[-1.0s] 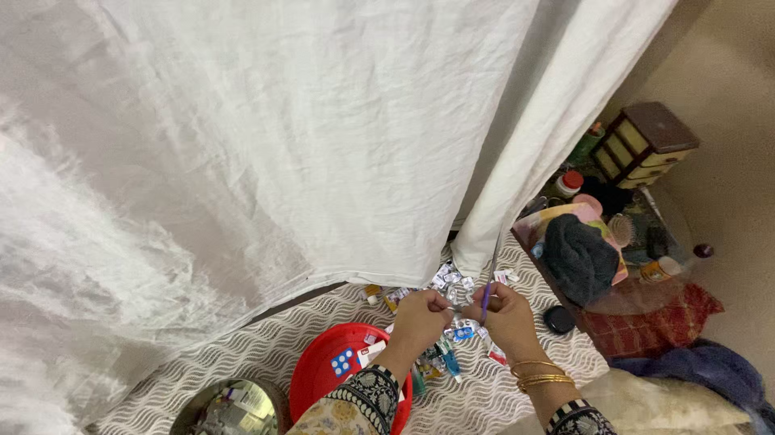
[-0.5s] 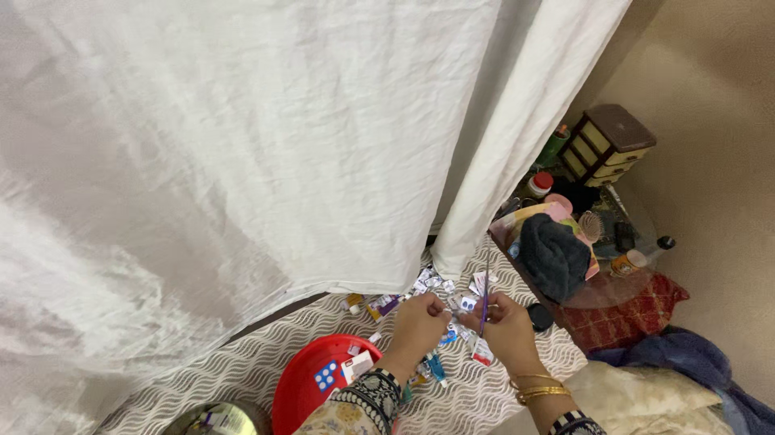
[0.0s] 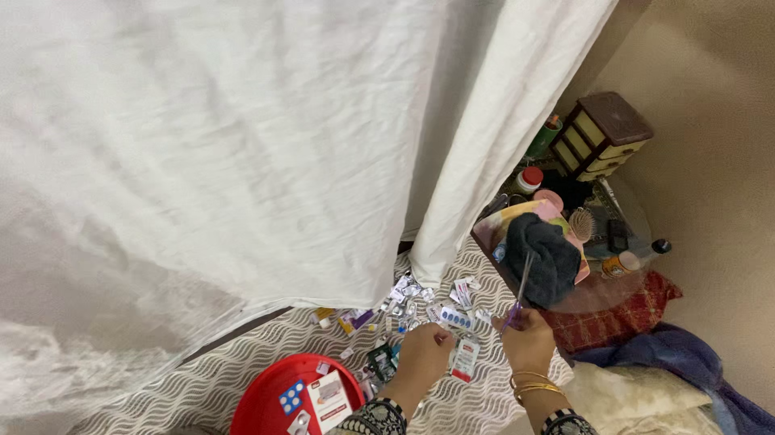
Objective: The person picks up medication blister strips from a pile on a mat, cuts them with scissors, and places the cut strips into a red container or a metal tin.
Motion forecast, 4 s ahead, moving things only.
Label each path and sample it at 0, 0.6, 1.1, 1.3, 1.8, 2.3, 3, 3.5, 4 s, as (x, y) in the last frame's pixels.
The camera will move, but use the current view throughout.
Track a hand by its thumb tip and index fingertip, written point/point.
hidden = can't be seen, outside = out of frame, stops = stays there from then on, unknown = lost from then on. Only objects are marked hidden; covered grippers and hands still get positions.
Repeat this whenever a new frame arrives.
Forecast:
purple-handled scissors: (518, 302) (474, 300) (459, 302) (436, 300) (405, 327) (399, 323) (393, 314) (398, 316) (390, 313)
white printed blister strip: (463, 292) (463, 292) (463, 292) (463, 292) (463, 292) (463, 282) (445, 302) (461, 313) (421, 328)
blister strip with blue oval pills: (455, 318) (459, 314) (462, 310) (463, 309) (450, 312) (426, 310) (426, 310) (426, 310) hidden
left hand: (454, 338)/(446, 339) (491, 316)/(477, 317) (470, 314)/(475, 318) (447, 305)/(446, 316) (417, 329)/(416, 355) (413, 324)/(413, 344) (406, 315)/(414, 329) (409, 319)/(419, 328) (406, 313)/(415, 318)
right hand: (494, 319)/(511, 317) (478, 324)/(482, 315) (466, 337)/(470, 315) (462, 330)/(467, 316) (464, 311)/(462, 303) (452, 303)/(450, 288) (448, 298)/(446, 303) (466, 310)/(467, 302) (428, 331)/(427, 323)

